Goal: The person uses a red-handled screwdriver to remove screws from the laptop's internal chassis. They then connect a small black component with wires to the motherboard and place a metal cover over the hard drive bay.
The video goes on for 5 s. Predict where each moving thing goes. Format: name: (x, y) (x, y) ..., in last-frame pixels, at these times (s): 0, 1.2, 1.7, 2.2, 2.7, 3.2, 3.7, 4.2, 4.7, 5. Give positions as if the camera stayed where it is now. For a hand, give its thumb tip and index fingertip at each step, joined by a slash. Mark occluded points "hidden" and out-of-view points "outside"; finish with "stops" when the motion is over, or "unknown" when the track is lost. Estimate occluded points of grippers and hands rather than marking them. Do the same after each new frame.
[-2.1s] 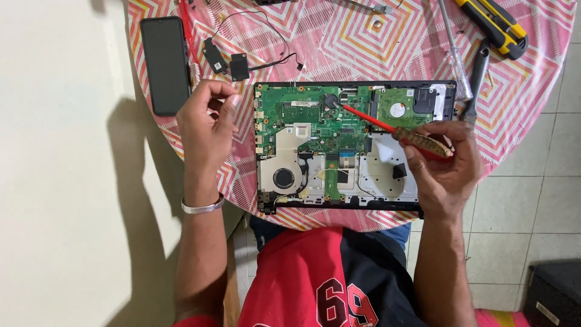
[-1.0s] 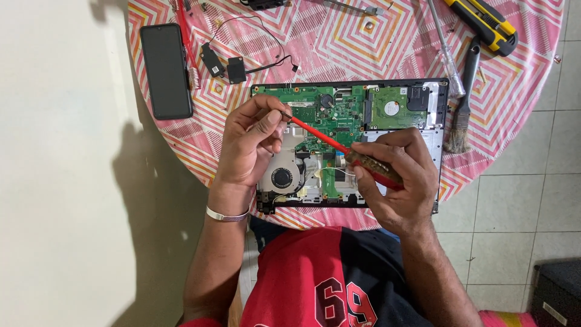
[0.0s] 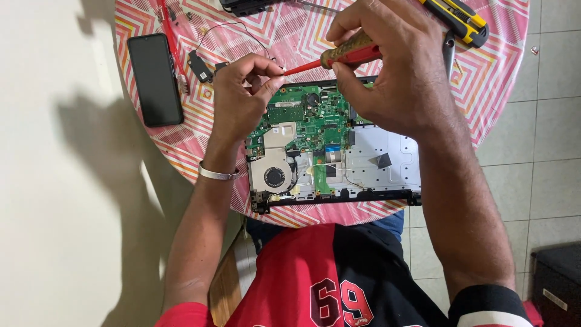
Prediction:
red-handled screwdriver: (334, 58) (317, 70) (325, 73) (335, 77) (352, 71) (417, 59) (425, 52) (422, 55) (402, 62) (392, 72)
left hand: (282, 78)/(281, 75) (283, 86)/(284, 76) (283, 91)/(281, 86) (285, 94)/(285, 90) (289, 85)/(287, 85) (346, 87)/(339, 86) (351, 84)/(347, 81) (349, 83)/(354, 79) (346, 85)/(350, 82) (341, 85)/(342, 80)
right hand: (340, 62)/(337, 42) (322, 69)/(310, 47) (328, 75)/(320, 51) (334, 78)/(330, 53) (354, 74)/(357, 43) (408, 62)/(433, 36) (417, 58)/(437, 22) (418, 62)/(426, 25) (406, 52)/(405, 32) (389, 51)/(383, 36)

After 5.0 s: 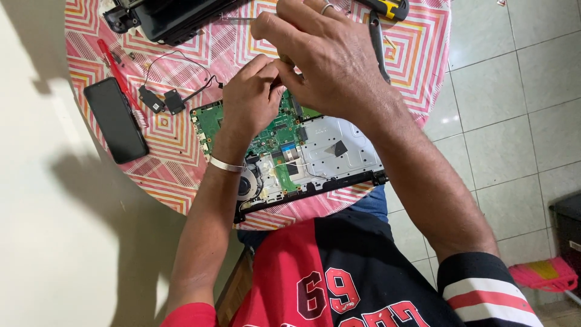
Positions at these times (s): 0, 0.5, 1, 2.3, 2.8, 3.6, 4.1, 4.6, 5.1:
red-handled screwdriver: (287, 66) (267, 87) (270, 63) (280, 54) (259, 53) (391, 50) (408, 71) (383, 92) (373, 96)
left hand: (280, 85)/(277, 80) (283, 88)/(267, 90) (284, 74)/(274, 50) (290, 84)/(287, 81) (283, 70)/(271, 66) (296, 78)/(296, 79) (295, 71)/(293, 72) (302, 74)/(300, 69) (295, 81)/(291, 75)
right hand: (284, 48)/(265, 37) (298, 78)/(258, 89) (234, 79)/(265, 49) (274, 57)/(252, 29) (271, 47)/(228, 5) (431, 38)/(415, 24) (444, 74)/(432, 61) (389, 100)/(392, 81) (381, 99)/(379, 86)

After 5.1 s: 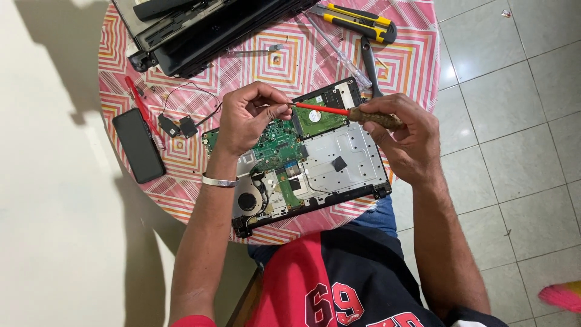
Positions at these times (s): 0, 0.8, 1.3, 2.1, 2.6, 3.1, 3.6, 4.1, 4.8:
red-handled screwdriver: (359, 115) (310, 76) (275, 72) (273, 73) (274, 79) (282, 80) (289, 78) (285, 80) (284, 83)
left hand: (289, 106)/(285, 100) (289, 107)/(285, 85) (290, 108)/(285, 90) (288, 108)/(282, 97) (287, 109)/(281, 89) (280, 109)/(282, 84) (289, 109)/(287, 89) (288, 111)/(285, 89) (287, 113)/(281, 85)
right hand: (367, 118)/(364, 106) (307, 80)/(309, 53) (279, 83)/(257, 58) (283, 80)/(254, 58) (277, 78)/(257, 67) (291, 78)/(264, 61) (300, 78)/(274, 59) (294, 76)/(269, 63) (272, 84)/(265, 65)

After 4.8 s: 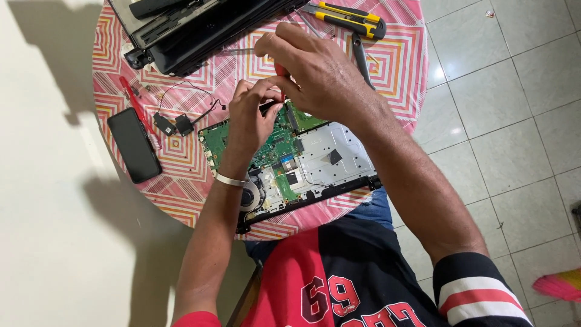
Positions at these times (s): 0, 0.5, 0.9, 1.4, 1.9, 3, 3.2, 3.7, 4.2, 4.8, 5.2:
red-handled screwdriver: (281, 72) (266, 73) (255, 74) (246, 78) (255, 74) (245, 76) (247, 70) (276, 76) (364, 57) (378, 81) (371, 113)
left hand: (283, 107)/(277, 79) (278, 105)/(273, 82) (281, 98)/(274, 90) (269, 99)/(269, 80) (276, 91)/(269, 85) (259, 94)/(270, 77) (271, 87)/(268, 74) (275, 95)/(281, 74) (282, 94)/(281, 94) (167, 162)/(164, 155) (172, 164)/(176, 161)
right hand: (269, 73)/(262, 54) (237, 85)/(245, 74) (244, 74)/(225, 55) (224, 96)/(222, 61) (226, 86)/(260, 68) (232, 75)/(210, 63) (224, 85)/(225, 58) (256, 87)/(251, 70) (374, 29)/(378, 26) (381, 90)/(388, 77) (386, 102)/(388, 105)

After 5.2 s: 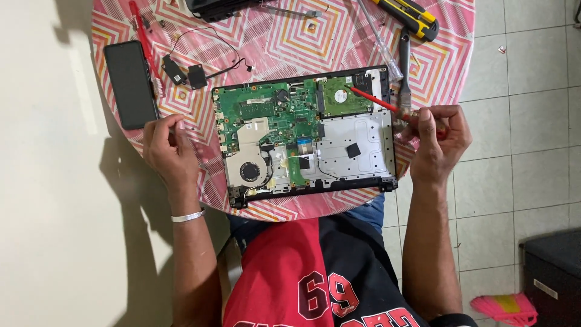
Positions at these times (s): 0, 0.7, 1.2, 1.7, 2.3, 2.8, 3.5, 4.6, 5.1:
red-handled screwdriver: (407, 117) (390, 113) (391, 114) (392, 114) (402, 113) (398, 114) (407, 125) (420, 99) (422, 98)
black wired laptop speaker pair: (194, 75) (194, 75) (194, 75) (194, 75) (194, 75) (194, 75) (194, 75) (194, 75) (202, 85)
left hand: (179, 121)/(184, 118) (163, 130)/(168, 121) (186, 127)/(183, 132) (158, 69)/(150, 68) (157, 36)/(151, 35) (223, 123)/(230, 115) (263, 149)/(268, 137) (188, 85)/(167, 48) (188, 96)/(195, 81)
right hand: (427, 110)/(425, 113) (404, 117)/(413, 116) (403, 117)/(412, 117) (403, 117)/(411, 118) (409, 117)/(414, 117) (396, 118)/(414, 108) (428, 115)/(442, 107) (433, 114)/(439, 101) (425, 109)/(431, 99)

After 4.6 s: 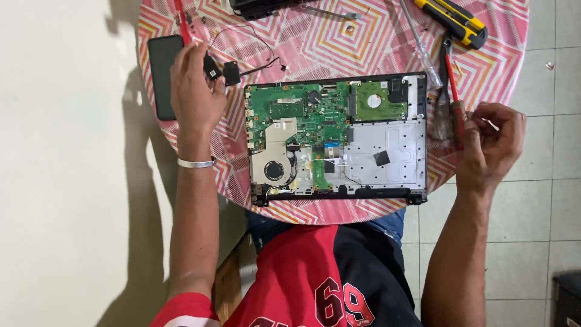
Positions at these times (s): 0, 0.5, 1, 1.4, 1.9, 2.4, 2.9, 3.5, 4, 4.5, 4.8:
black wired laptop speaker pair: (227, 71) (234, 81) (230, 87) (233, 81) (226, 83) (252, 156) (252, 150) (347, 172) (334, 169) (307, 161) (309, 162)
left hand: (221, 80)/(205, 44) (220, 90)/(228, 77) (194, 122)/(200, 104) (232, 93)/(227, 67) (203, 87)/(194, 69) (257, 146)/(257, 143) (268, 145)/(258, 143) (311, 143)/(302, 147) (288, 146)/(283, 139) (250, 137)/(247, 135) (257, 137)/(257, 133)
right hand: (471, 126)/(479, 113) (462, 121)/(470, 110) (462, 118)/(468, 110) (462, 124)/(470, 111) (472, 129)/(486, 111) (300, 194)/(301, 153) (308, 237)/(301, 237) (389, 209)/(384, 181) (379, 197)/(379, 172) (357, 191)/(356, 175) (352, 192)/(358, 181)

